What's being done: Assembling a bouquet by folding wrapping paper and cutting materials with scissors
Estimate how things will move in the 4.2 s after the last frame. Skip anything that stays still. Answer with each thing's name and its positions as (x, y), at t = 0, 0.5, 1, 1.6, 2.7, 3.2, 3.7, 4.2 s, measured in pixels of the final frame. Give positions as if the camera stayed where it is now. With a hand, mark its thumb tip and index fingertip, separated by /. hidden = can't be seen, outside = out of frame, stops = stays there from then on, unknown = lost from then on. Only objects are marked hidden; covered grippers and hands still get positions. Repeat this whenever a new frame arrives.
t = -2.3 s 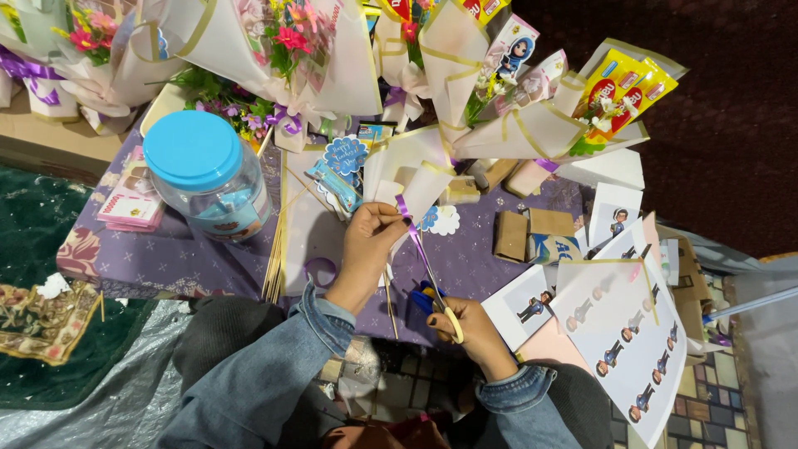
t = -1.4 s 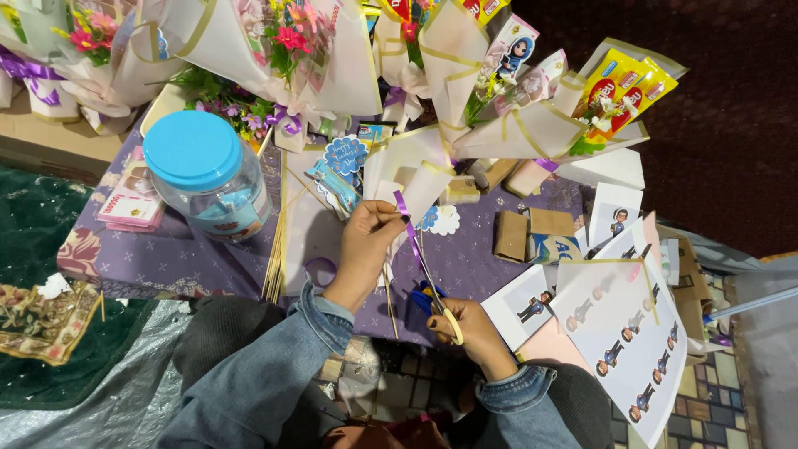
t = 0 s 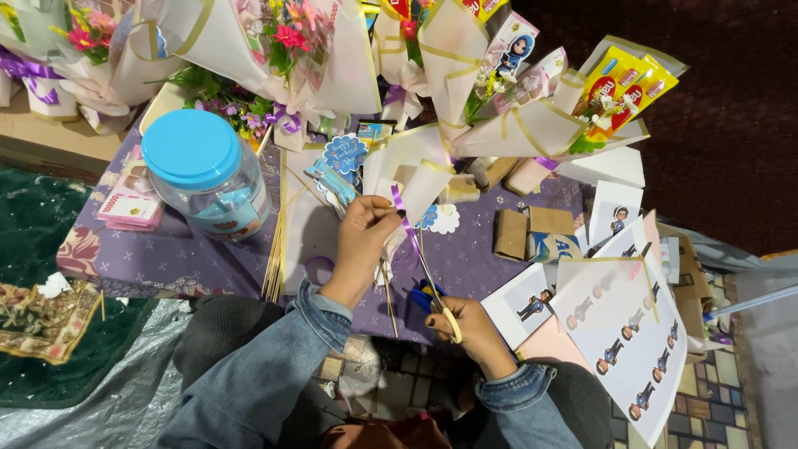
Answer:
purple ribbon strip: (405, 221) (408, 226) (411, 228) (407, 225) (408, 227) (409, 227) (409, 230) (413, 236)

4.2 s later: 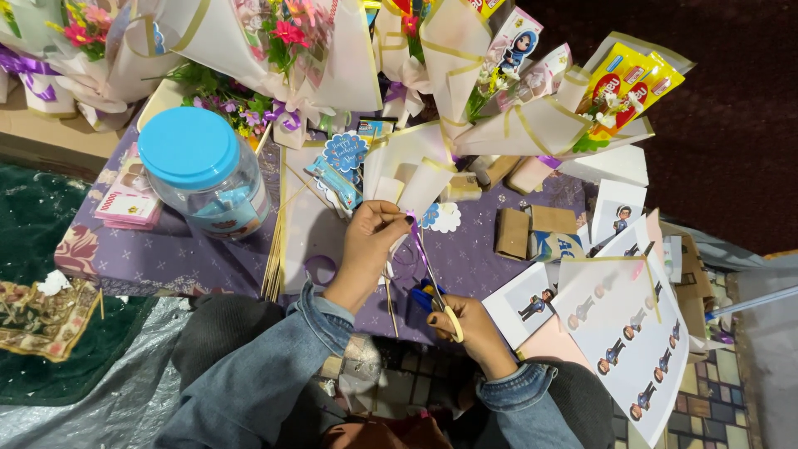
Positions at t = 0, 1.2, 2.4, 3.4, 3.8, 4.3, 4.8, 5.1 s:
purple ribbon strip: (414, 236) (416, 239) (417, 244) (430, 239) stops
left hand: (410, 219)/(396, 209) (411, 224)/(398, 210) (414, 231)/(402, 214) (431, 247)/(425, 243) (427, 244)/(422, 241) (431, 247)/(427, 248) stops

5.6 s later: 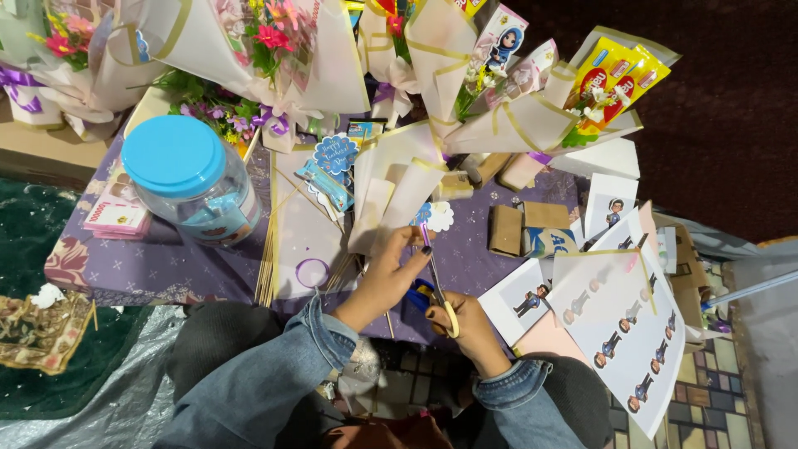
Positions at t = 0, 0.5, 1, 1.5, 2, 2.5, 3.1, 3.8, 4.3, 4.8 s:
scissors with cream handles: (439, 289) (448, 288) (459, 288) (479, 285) (494, 263) (493, 256) (496, 261) (496, 256) (498, 256) (529, 249)
purple ribbon strip: (424, 239) (436, 243) (445, 245) (434, 252) (417, 247) (412, 246) (422, 255) (401, 248) (416, 253) (438, 253)
purple ribbon strip: hidden hidden hidden hidden (400, 228) (395, 222) (387, 213) (392, 237) (405, 240) (426, 249)
left hand: (425, 253)/(422, 237) (434, 269)/(427, 278) (435, 270)/(426, 285) (432, 271)/(430, 281) (412, 250)/(421, 263) (407, 240)/(419, 255) (398, 220)/(410, 235) (398, 226)/(410, 233) (418, 236)/(433, 238) (446, 262)/(460, 260)
right hand: (423, 306)/(438, 323) (429, 302)/(442, 319) (438, 300)/(453, 317) (452, 287)/(456, 288) (482, 291)/(502, 269) (487, 280)/(507, 278) (494, 282)/(508, 292) (496, 286)/(508, 282) (503, 280)/(509, 277) (442, 283)/(446, 278)

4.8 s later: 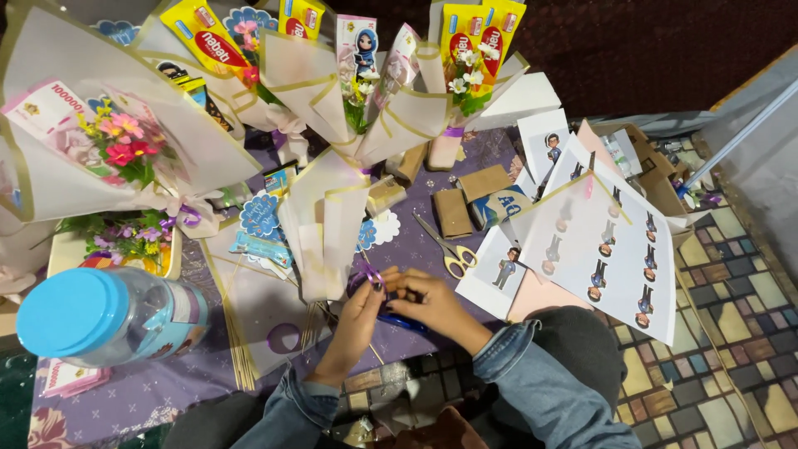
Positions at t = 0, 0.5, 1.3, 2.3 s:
purple ribbon strip: (372, 276) (436, 248) (454, 253) (439, 259)
purple ribbon strip: (364, 273) (345, 264) (250, 272) (261, 271)
left hand: (381, 282)/(397, 271) (353, 277)/(366, 294) (260, 276)/(230, 251) (336, 287)/(318, 279)
right hand: (387, 302)/(390, 295) (433, 253)/(426, 254) (460, 229)/(453, 233) (443, 239)/(439, 245)

